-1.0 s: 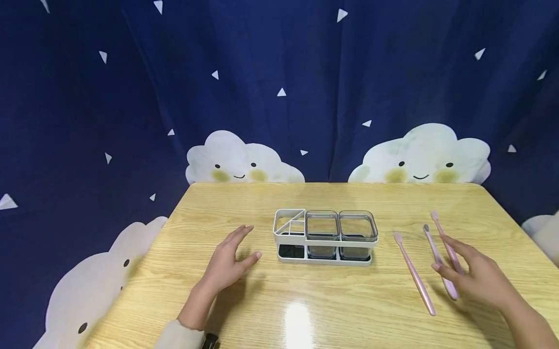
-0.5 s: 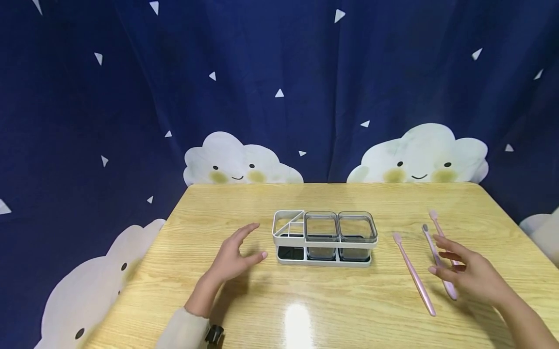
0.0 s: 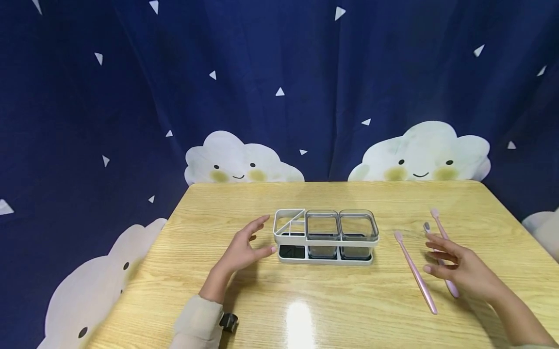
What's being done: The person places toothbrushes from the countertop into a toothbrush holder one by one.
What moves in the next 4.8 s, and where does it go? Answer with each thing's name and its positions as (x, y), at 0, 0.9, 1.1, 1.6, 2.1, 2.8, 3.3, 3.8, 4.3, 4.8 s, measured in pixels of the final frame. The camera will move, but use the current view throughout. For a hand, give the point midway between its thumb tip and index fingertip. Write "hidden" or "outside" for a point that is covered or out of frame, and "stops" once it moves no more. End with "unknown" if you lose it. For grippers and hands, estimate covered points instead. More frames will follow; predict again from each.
pink toothbrush: (416, 272) (416, 272) (416, 272) (416, 272) (415, 271) (416, 270) (422, 268) (416, 262) (409, 251) (404, 242)
left hand: (274, 231) (282, 223) (283, 222) unknown
right hand: (427, 249) (414, 252) (412, 253) (412, 257) (410, 258) (410, 259) (412, 255) (412, 249) (407, 239) (402, 230)

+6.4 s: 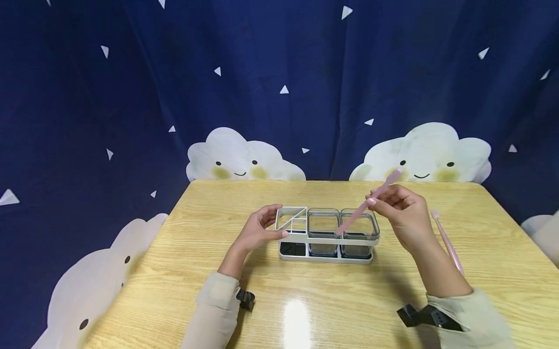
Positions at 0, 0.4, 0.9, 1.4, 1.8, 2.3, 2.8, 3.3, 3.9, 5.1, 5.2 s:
pink toothbrush: (369, 202) (355, 197) (330, 200) (319, 203) (312, 206) (306, 214) (305, 218) stops
right hand: (373, 199) (360, 193) (336, 193) (322, 198) (313, 203) (307, 210) (306, 214) (308, 214) (335, 219) (392, 222) (397, 222)

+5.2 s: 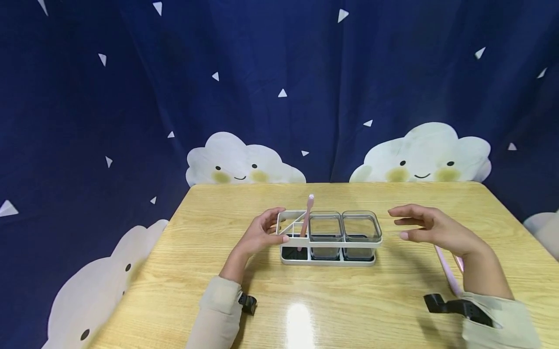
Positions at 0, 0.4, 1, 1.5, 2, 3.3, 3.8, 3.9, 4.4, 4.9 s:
lilac toothbrush with grey bristles: (443, 261) (443, 261) (443, 261) (443, 261) (443, 261) (428, 262) (431, 261) (432, 262) (425, 248) (416, 240)
right hand: (398, 223) (417, 225) (432, 228) (436, 235) (435, 239) (425, 252) (427, 252) (425, 252) (422, 237) (413, 227)

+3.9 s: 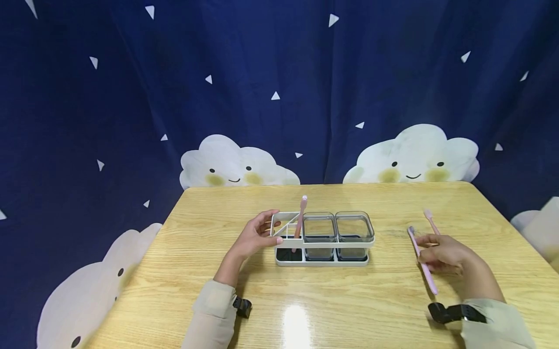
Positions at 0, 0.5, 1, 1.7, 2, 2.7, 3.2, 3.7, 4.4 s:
lilac toothbrush with grey bristles: (423, 260) (416, 247) (408, 238) (393, 224) (382, 216) (359, 206) (342, 200) (325, 204) (309, 209)
right hand: (417, 251) (413, 236) (404, 227) (392, 215) (382, 209) (358, 203) (342, 200) (327, 201) (310, 209)

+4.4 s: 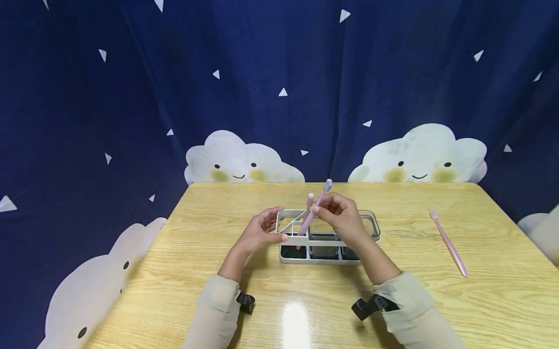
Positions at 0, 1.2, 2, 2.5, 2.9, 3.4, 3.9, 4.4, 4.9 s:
lilac toothbrush with grey bristles: (315, 207) (305, 226) stops
right hand: (317, 207) (310, 219) (321, 221) (344, 218) (364, 218) (387, 218) (415, 222) (442, 227) (453, 228)

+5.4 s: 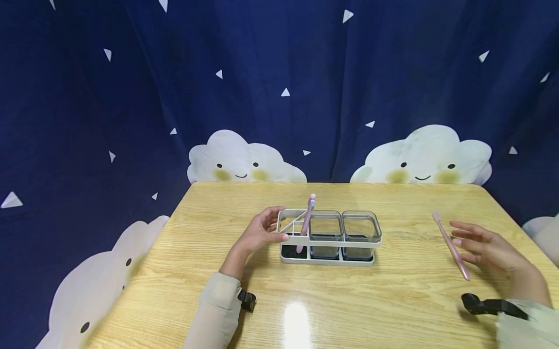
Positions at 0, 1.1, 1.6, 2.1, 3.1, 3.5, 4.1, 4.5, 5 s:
pink toothbrush: (452, 246) (447, 245) (445, 244) (442, 237) (435, 220) (430, 215) (423, 208) (413, 201) (400, 198)
right hand: (455, 233) (444, 240) (443, 239) unknown

